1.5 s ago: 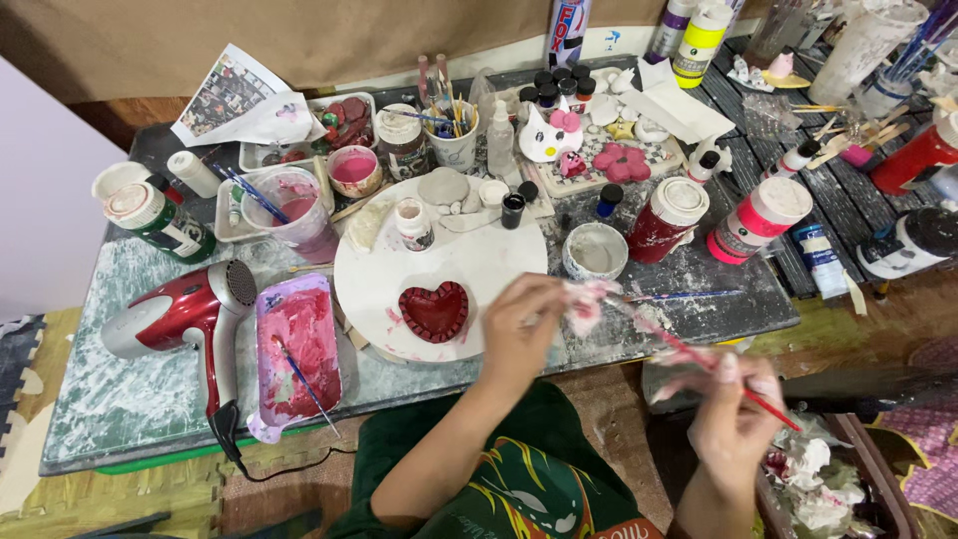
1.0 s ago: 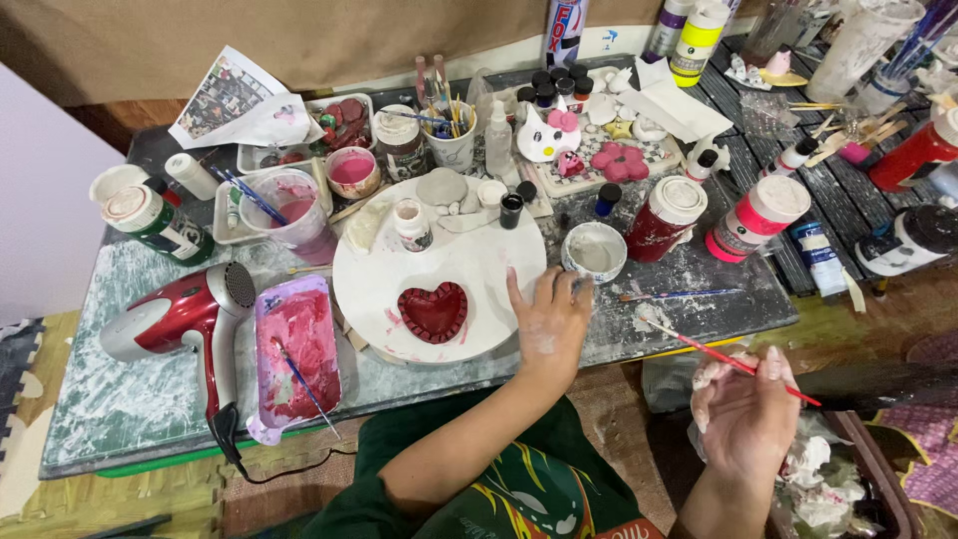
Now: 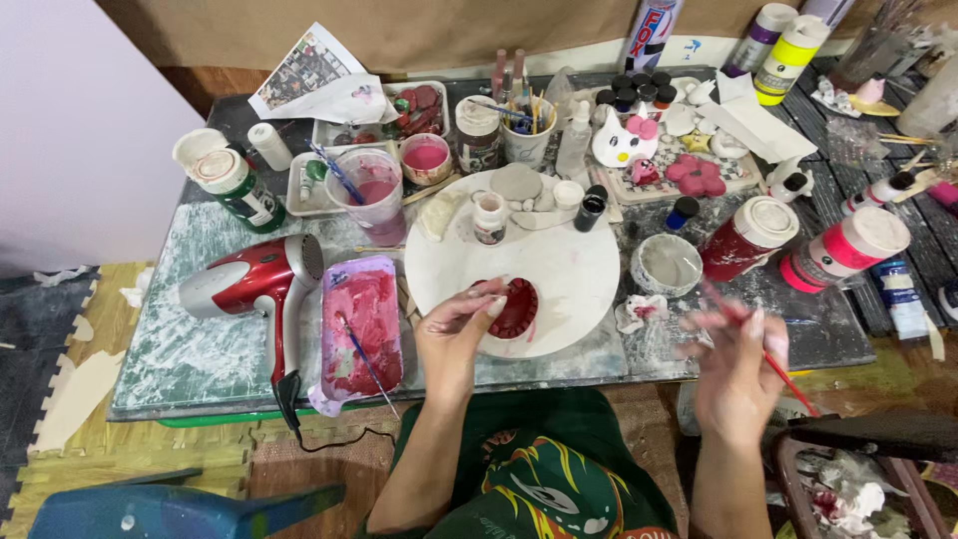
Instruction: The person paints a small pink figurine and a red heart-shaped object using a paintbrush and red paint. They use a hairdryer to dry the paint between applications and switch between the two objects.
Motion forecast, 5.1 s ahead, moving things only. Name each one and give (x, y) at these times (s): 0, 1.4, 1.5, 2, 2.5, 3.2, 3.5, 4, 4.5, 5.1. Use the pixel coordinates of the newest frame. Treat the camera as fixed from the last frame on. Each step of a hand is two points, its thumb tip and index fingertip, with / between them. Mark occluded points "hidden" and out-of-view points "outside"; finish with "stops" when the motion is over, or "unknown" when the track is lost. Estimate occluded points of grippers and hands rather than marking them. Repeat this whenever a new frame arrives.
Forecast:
red-handled paintbrush: (763, 352) (770, 348) (753, 346) (703, 353) (694, 355) (748, 310) (744, 349) (745, 336) (744, 313) (731, 308)
small black paint jar: (588, 213) (559, 297) (563, 299) (569, 301) (570, 301) (572, 293) (578, 303) stops
left hand: (496, 308)/(493, 301) (544, 311)/(543, 266) (548, 312)/(548, 266) (552, 312)/(557, 267) (553, 312)/(558, 268) (556, 306)/(561, 263) (565, 312)/(567, 274) (570, 309)/(575, 271) stops
right hand: (751, 329)/(735, 326) (718, 317)/(708, 306) (708, 327)/(696, 317) (634, 310)/(635, 311) (628, 315)/(628, 315) (707, 295)/(698, 299) (682, 315)/(676, 327) (686, 302)/(677, 323) (706, 295)/(694, 313) (698, 299)/(685, 307)

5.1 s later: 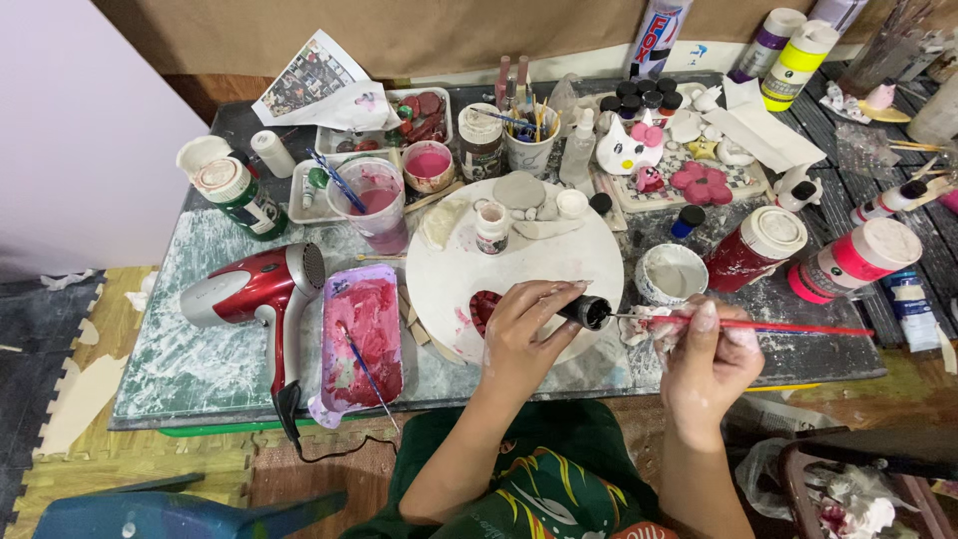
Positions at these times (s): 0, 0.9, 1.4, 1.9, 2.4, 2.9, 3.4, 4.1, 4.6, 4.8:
red-handled paintbrush: (741, 323) (749, 332) (753, 322) (788, 330) (791, 337) (766, 340) (741, 291) (647, 184) (615, 197) (615, 187)
red heart-shaped dish: (498, 313) (498, 313) (498, 313) (498, 313) (498, 313) (509, 324) (521, 255) (551, 187) (526, 208) (523, 198)
small black paint jar: (587, 311) (581, 311) (582, 312) (619, 302) (593, 275) (593, 275) (593, 275) hidden hidden hidden
left hand: (577, 325)/(580, 285) (577, 327)/(575, 284) (579, 329)/(577, 288) (627, 323)/(617, 274) (619, 313)/(563, 254) (531, 356)/(484, 280) (544, 294)/(477, 218) (570, 238)/(535, 154) (458, 205)/(459, 163) (455, 181)/(466, 145)
right hand: (706, 313)/(693, 321) (711, 322)/(731, 317) (731, 307)/(741, 314) (783, 314)/(775, 323) (786, 322)/(783, 328) (766, 328)/(757, 329) (737, 277)/(717, 291) (633, 175)/(626, 170) (608, 183)/(591, 178) (609, 183)/(600, 177)

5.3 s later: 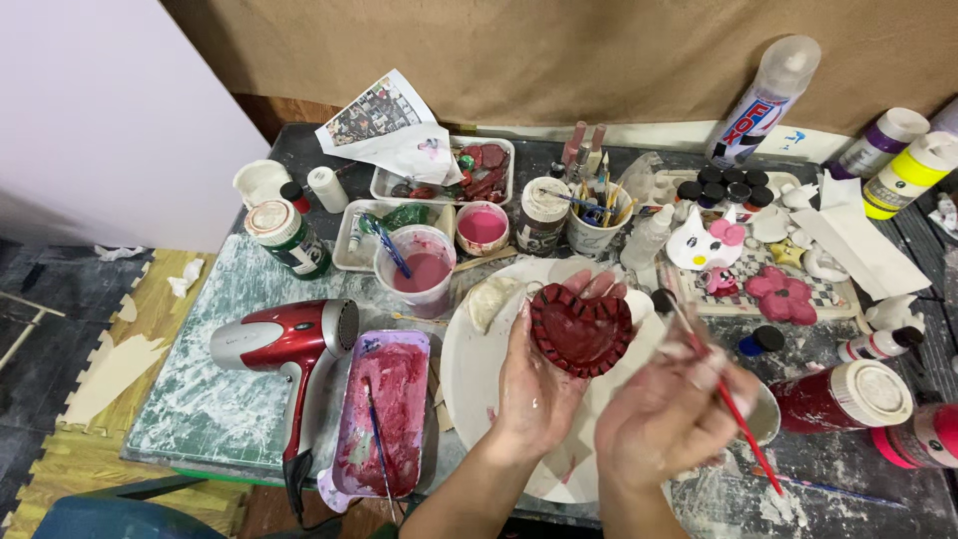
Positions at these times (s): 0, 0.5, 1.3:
red-handled paintbrush: (723, 392) (702, 414) (637, 414)
red heart-shaped dish: (581, 329) (567, 316) (563, 316)
left hand: (523, 300)/(586, 274) (508, 293)/(572, 266) (506, 290)/(570, 269)
right hand: (713, 368)/(709, 360) (659, 376)/(683, 381) (600, 374)/(600, 381)

